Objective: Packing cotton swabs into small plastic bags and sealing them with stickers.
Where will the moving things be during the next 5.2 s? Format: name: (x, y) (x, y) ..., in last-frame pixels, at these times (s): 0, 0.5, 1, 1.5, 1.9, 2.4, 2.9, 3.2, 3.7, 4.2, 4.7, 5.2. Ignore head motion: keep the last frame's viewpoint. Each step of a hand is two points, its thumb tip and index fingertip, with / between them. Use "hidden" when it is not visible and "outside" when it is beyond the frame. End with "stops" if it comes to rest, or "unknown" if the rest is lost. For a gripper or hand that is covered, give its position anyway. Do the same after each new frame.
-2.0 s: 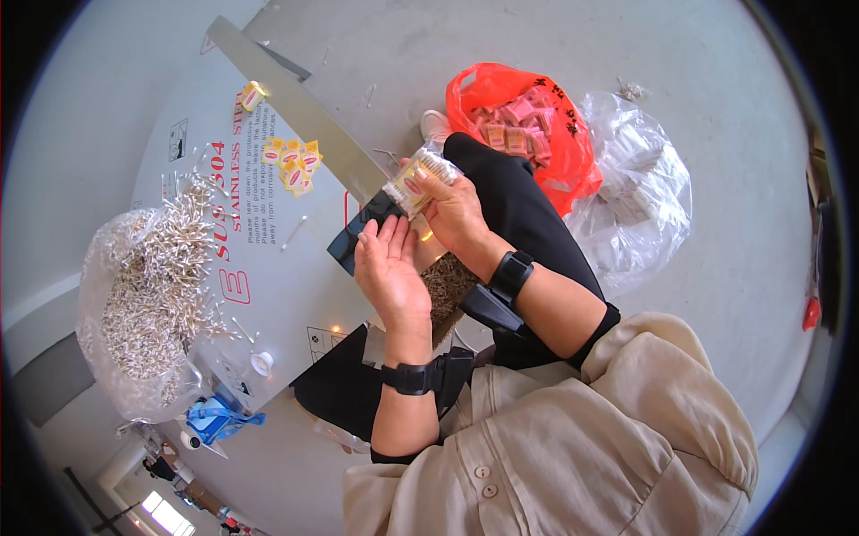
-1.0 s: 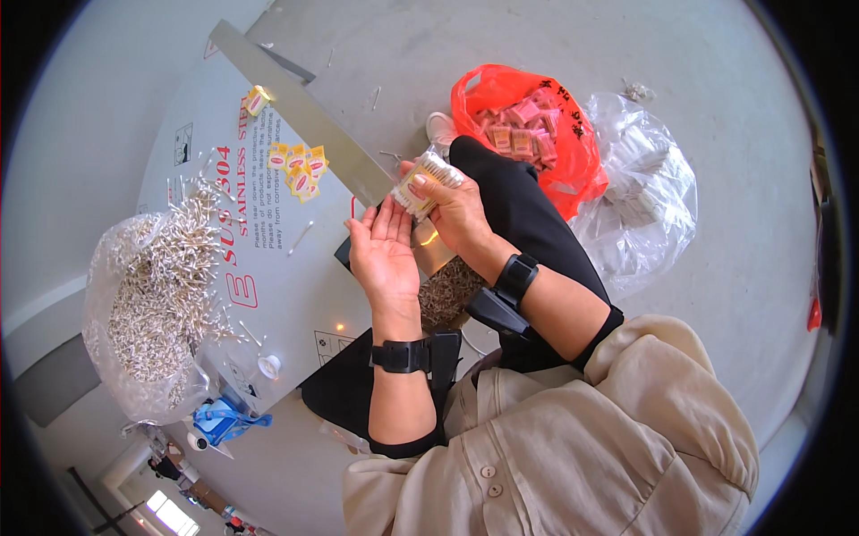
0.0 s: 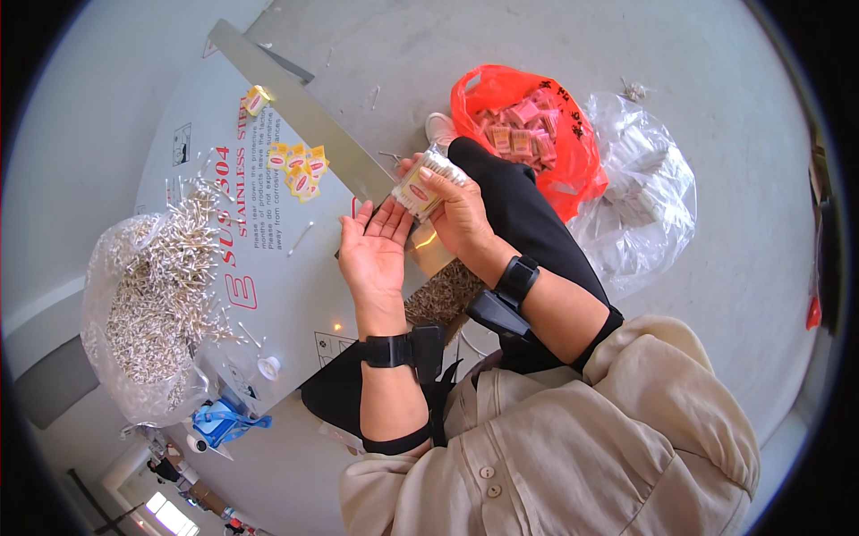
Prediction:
small clear bag of cotton swabs with yellow label: (428, 184) (430, 180) (432, 179) (433, 175) (442, 169) (440, 214) (410, 261) (405, 271) (405, 267) (404, 268) (404, 266) (397, 269)
left hand: (333, 213)/(365, 199) (347, 220)/(372, 206) (342, 217)/(372, 204) (350, 207)/(380, 195) (366, 198)/(388, 185) (426, 247)/(427, 232) (396, 289)/(391, 287) (396, 282)/(390, 282) (409, 291)/(412, 266) (420, 291)/(420, 264) (409, 286)/(411, 267) (394, 284)/(390, 290)
right hand: (417, 175)/(415, 155) (412, 183)/(412, 159) (414, 181)/(415, 159) (423, 169)/(418, 153) (428, 161)/(426, 148) (430, 189)/(421, 191) (433, 239)/(427, 228) (432, 267)/(416, 266) (428, 268)/(424, 265) (428, 270)/(424, 270) (431, 263)/(429, 261) (425, 273)/(423, 273)

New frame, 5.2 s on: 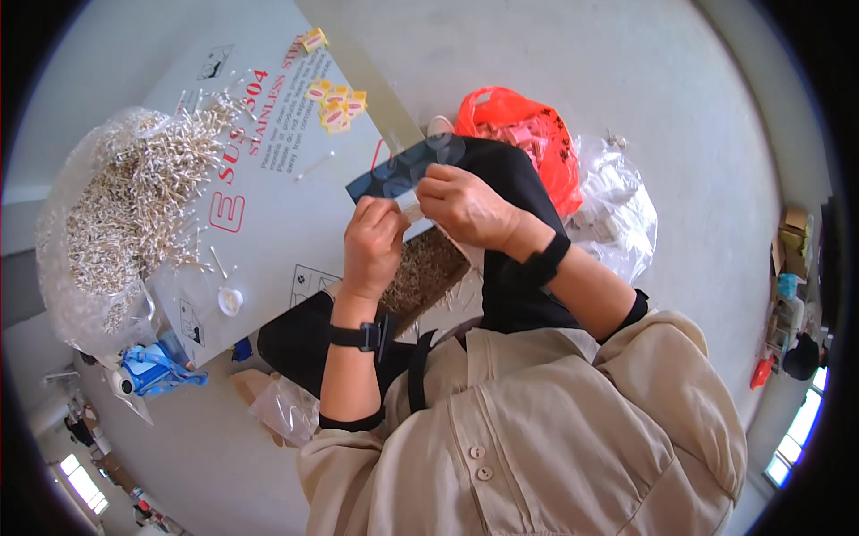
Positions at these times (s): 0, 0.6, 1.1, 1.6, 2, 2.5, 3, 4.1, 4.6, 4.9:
small clear bag of cotton swabs with yellow label: (411, 210) (400, 216) (396, 217) (388, 208) (387, 213) (385, 211) (385, 211) (385, 218) (388, 217) (382, 220)
left hand: (401, 227)/(399, 228) (396, 230)/(387, 230) (394, 227)/(380, 228) (383, 216)/(370, 218) (389, 217)/(376, 216) (374, 226)/(372, 225) (375, 222)/(371, 216) (403, 223)/(389, 205) (395, 219)/(389, 211) (377, 219)/(377, 199)
right hand: (434, 221)/(436, 217) (416, 227)/(422, 217) (410, 224)/(413, 215) (395, 210)/(395, 202) (395, 214)/(401, 206) (401, 219)/(404, 210) (400, 208)/(407, 200) (403, 218)/(404, 208) (399, 216)/(394, 206) (402, 220)/(385, 206)

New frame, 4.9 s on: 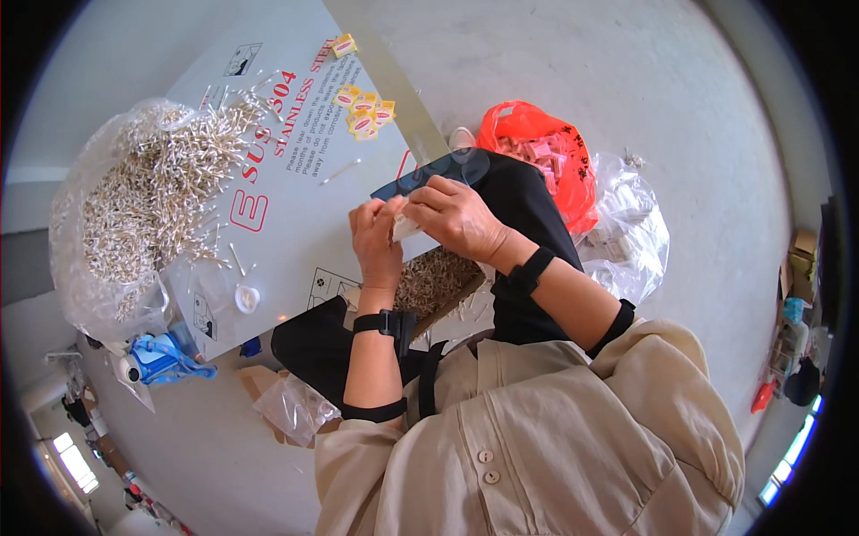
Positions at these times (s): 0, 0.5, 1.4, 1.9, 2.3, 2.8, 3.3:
small clear bag of cotton swabs with yellow label: (405, 222) (418, 219) (417, 221) (426, 214) (429, 206) (422, 215) (406, 211)
left hand: (400, 221)/(401, 201) (431, 260)/(416, 212) (412, 260)/(402, 214) (422, 253)/(421, 226) (418, 222)/(415, 207) (404, 220)/(401, 216) (391, 216)/(393, 213)
right hand: (426, 223)/(411, 209) (436, 262)/(422, 219) (450, 256)/(431, 220) (433, 227)/(429, 221) (442, 235)/(432, 208) (429, 220)/(431, 211) (419, 213)/(423, 205)

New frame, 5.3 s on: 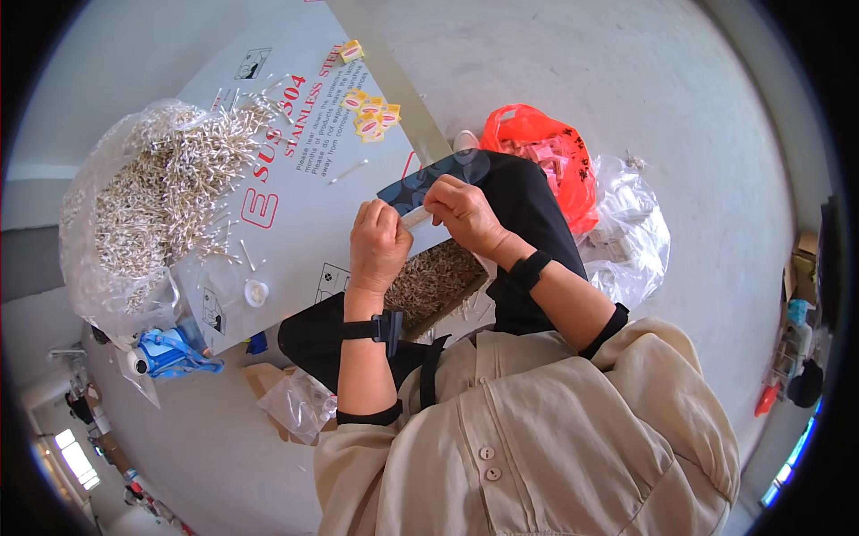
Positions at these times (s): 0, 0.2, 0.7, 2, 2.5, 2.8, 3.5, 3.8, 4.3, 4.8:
small clear bag of cotton swabs with yellow label: (415, 217) (401, 200) (411, 212) (415, 234) (423, 231) (418, 223) (424, 226) (423, 230) (426, 232) (433, 239)
left hand: (396, 223)/(396, 223) (379, 238)/(380, 236) (430, 261)/(422, 219) (431, 240)/(413, 226) (429, 241)/(413, 222) (419, 232)/(409, 226) (424, 238)/(416, 224) (423, 243)/(415, 229) (427, 247)/(418, 230) (432, 253)/(421, 213)
right hand: (429, 205)/(431, 207) (432, 221)/(432, 214) (443, 242)/(427, 219) (421, 245)/(422, 226) (427, 240)/(427, 221) (426, 245)/(429, 232) (427, 241)/(434, 245) (426, 251)/(434, 252) (432, 249)/(433, 248) (434, 234)/(434, 235)

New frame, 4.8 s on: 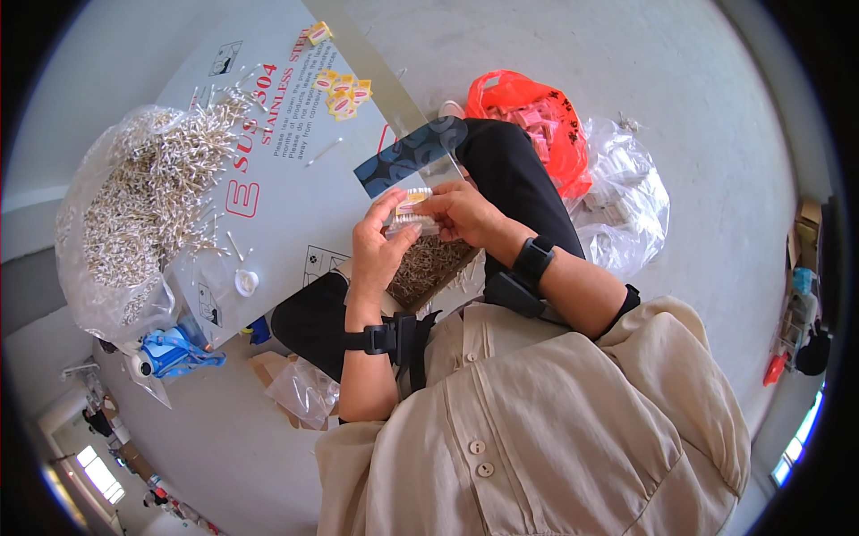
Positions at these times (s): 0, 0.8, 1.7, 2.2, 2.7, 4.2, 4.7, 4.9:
left hand: (413, 227)/(398, 187) (410, 203)/(409, 190) (404, 201)/(405, 192) (401, 214)/(406, 192) (407, 213)/(408, 192) (426, 213)/(411, 194) (428, 216)/(412, 195) (426, 217)/(411, 201)
right hand: (414, 207)/(416, 208) (419, 200)/(410, 193) (413, 201)/(411, 193) (435, 196)/(417, 189) (434, 194)/(419, 187) (421, 213)/(412, 190) (418, 217)/(413, 197) (418, 218)/(413, 201)

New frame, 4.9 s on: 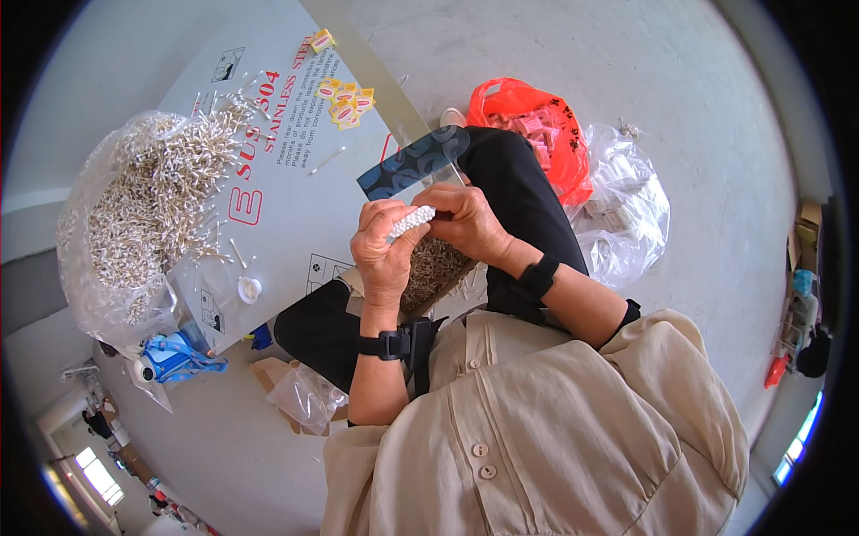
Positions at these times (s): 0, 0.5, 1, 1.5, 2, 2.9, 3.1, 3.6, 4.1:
small clear bag of cotton swabs with yellow label: (411, 222) (409, 218) (414, 244) (421, 245) (420, 246) (423, 247) (423, 246) (426, 246) (415, 244)
left hand: (429, 227)/(415, 211) (413, 225)/(399, 208) (420, 251)/(398, 228) (424, 248)/(401, 232) (419, 251)/(396, 237) (425, 254)/(402, 235) (427, 255)/(405, 236) (429, 251)/(410, 234) (424, 249)/(403, 227)
right hand: (421, 227)/(416, 211) (422, 230)/(414, 206) (431, 258)/(419, 227) (430, 263)/(421, 232) (429, 269)/(420, 230) (432, 259)/(425, 230) (433, 260)/(422, 233) (435, 261)/(423, 229) (429, 254)/(421, 223)

